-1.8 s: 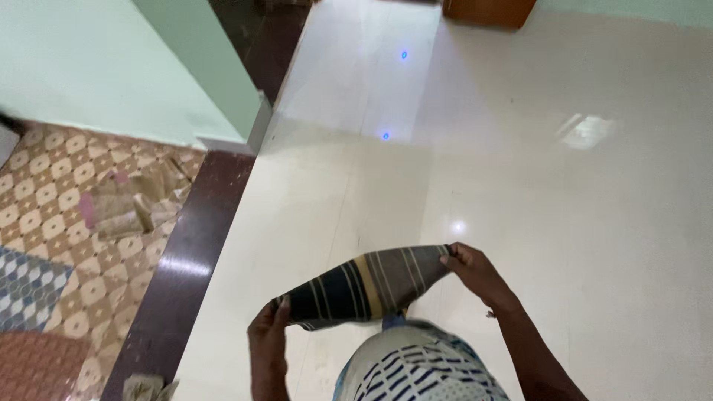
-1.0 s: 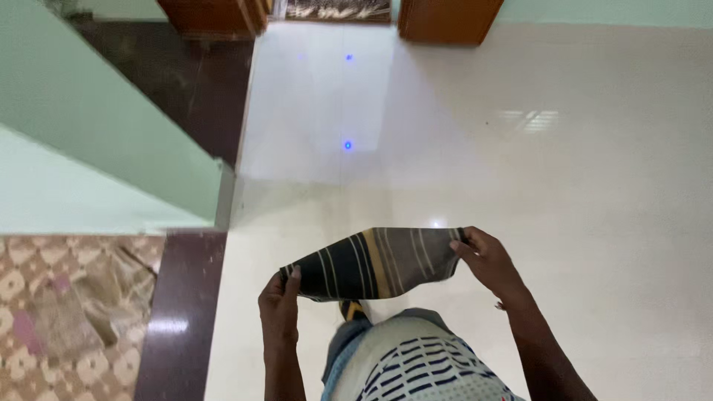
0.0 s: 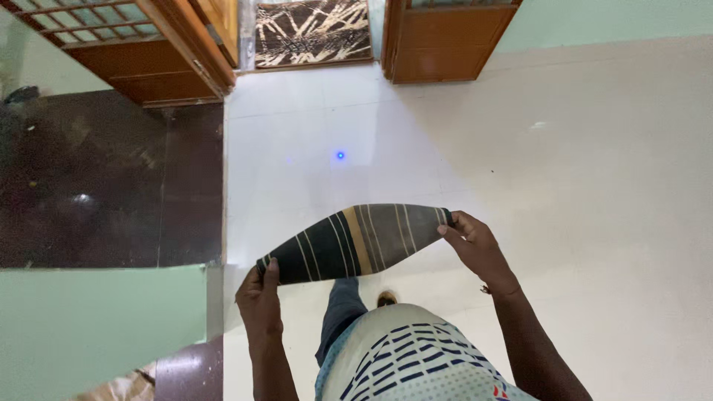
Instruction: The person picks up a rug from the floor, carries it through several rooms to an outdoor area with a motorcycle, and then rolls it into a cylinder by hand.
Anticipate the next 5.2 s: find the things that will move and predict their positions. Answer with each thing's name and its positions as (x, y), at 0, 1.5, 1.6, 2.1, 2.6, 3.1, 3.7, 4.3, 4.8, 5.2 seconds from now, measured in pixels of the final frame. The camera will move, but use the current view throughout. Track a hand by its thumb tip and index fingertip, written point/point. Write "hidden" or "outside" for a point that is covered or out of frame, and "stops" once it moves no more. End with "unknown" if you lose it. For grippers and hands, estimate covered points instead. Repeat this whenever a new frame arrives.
striped black and brown rug: (356, 241) outside outside outside outside outside outside outside outside outside
left hand: (273, 262)/(279, 262) outside outside outside outside outside outside outside outside outside
right hand: (440, 230)/(437, 231) outside outside outside outside outside outside outside outside outside

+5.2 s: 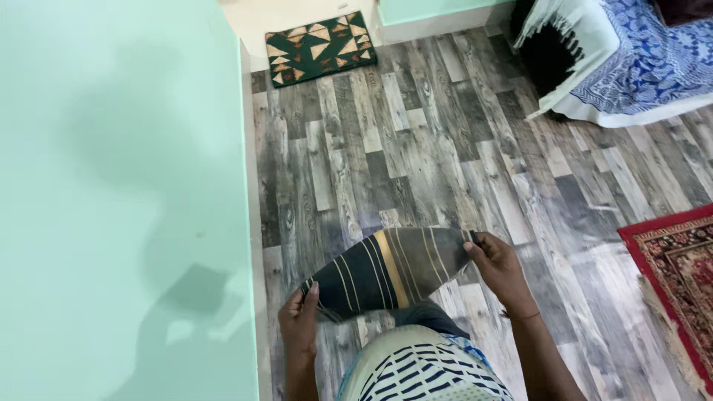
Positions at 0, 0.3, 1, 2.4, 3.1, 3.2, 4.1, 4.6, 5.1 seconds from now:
striped black and brown rug: (390, 268) (349, 143) outside outside outside outside outside outside outside
left hand: (312, 289)/(318, 286) (283, 166)/(290, 168) outside outside outside outside outside outside outside
right hand: (467, 244)/(464, 247) (404, 113)/(403, 118) outside outside outside outside outside outside outside

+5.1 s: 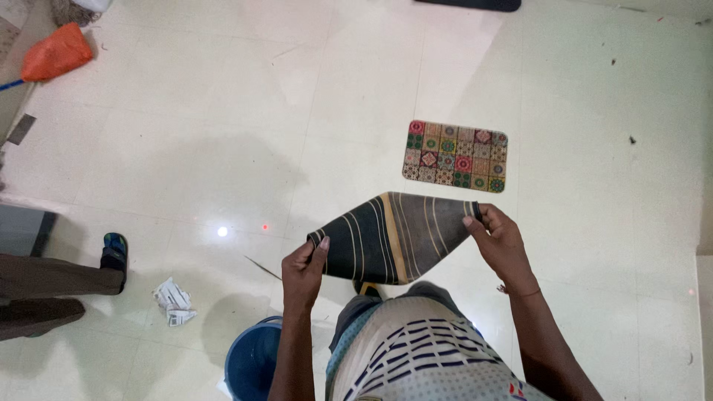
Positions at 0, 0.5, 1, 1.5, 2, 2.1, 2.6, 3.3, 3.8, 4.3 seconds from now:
striped black and brown rug: (393, 238) (336, 43) outside outside outside outside outside outside outside outside
left hand: (324, 243)/(331, 252) (288, 49)/(289, 67) outside outside outside outside outside outside outside outside
right hand: (465, 222)/(462, 220) (385, 24)/(390, 35) outside outside outside outside outside outside outside outside

